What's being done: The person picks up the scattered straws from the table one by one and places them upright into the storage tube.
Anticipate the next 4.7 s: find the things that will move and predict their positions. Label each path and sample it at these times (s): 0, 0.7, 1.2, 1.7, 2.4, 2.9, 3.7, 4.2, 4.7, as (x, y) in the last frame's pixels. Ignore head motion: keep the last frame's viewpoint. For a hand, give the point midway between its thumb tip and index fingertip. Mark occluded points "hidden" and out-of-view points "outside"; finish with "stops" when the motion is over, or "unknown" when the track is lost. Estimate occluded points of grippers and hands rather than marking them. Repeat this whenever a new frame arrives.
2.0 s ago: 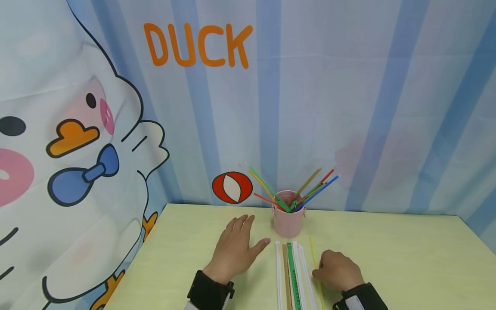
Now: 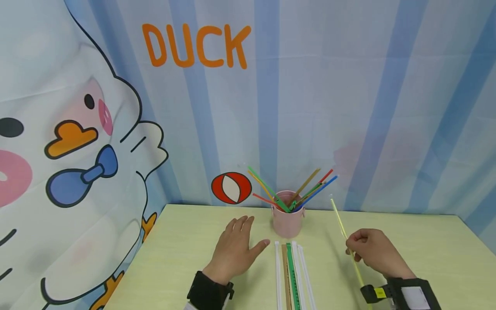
yellow straw: (346, 242) (359, 201) (332, 183) (317, 195) stops
right hand: (339, 236) (346, 198) (321, 182) (305, 194) (305, 205) (313, 216) (317, 220) stops

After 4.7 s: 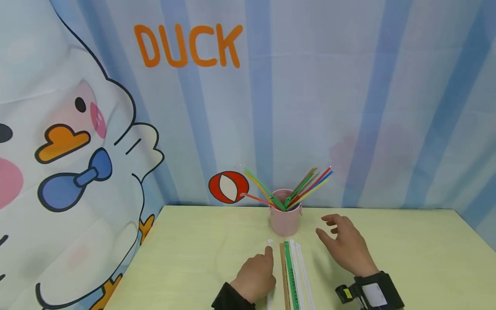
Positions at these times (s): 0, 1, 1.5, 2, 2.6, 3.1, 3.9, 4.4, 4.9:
white wrapped straw: (270, 276) (240, 240) (254, 211) (261, 192) (263, 195) (264, 199) stops
left hand: (270, 256) (242, 233) (253, 204) (263, 189) (265, 193) (270, 202) (255, 212) (256, 219) (257, 222)
right hand: (314, 219) (315, 219) (315, 219) (316, 219) (315, 220) (314, 221) (313, 221) (309, 224) (304, 248)

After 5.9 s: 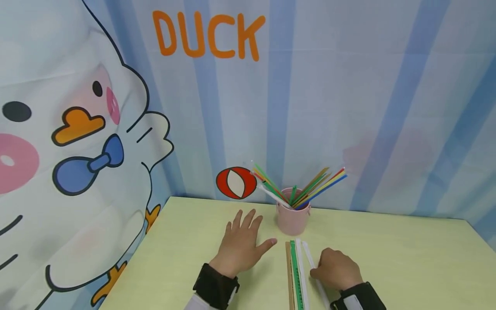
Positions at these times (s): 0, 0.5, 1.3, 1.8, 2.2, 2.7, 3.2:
white wrapped straw: (317, 276) (332, 262) (355, 189) (321, 189) (316, 193) (313, 194) hidden
right hand: (315, 266) (324, 250) (345, 186) (317, 186) (307, 193) (309, 198) (318, 208)

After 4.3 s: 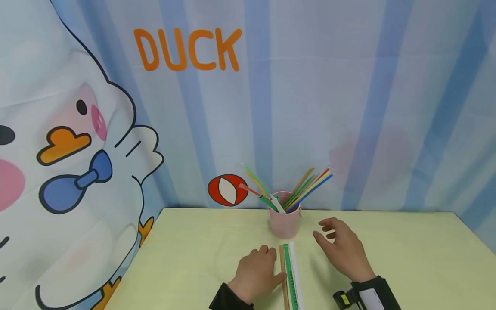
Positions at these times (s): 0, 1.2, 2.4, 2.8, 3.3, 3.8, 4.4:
brown wrapped straw: (284, 277) (268, 272) (260, 196) (262, 193) (265, 198) stops
left hand: (277, 258) (266, 269) (264, 193) (265, 192) (272, 203) (268, 211) (265, 233)

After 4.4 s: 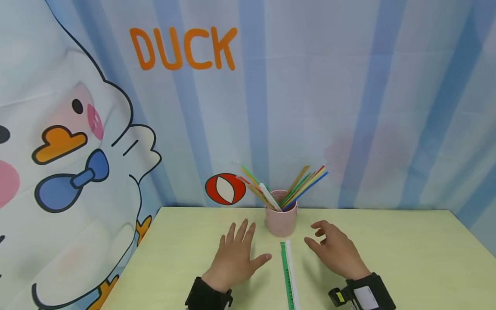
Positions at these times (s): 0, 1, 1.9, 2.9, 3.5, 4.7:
white wrapped straw: (293, 275) (293, 275) (296, 277) (309, 262) (325, 232) (300, 194)
right hand: (303, 227) (294, 248) (293, 265) (303, 247) (319, 217) (293, 194)

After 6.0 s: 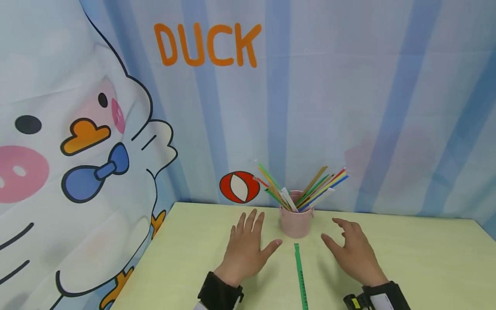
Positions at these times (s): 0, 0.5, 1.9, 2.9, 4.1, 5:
green wrapped straw: (301, 276) (301, 276) (300, 274) (294, 247) (282, 192) (290, 197)

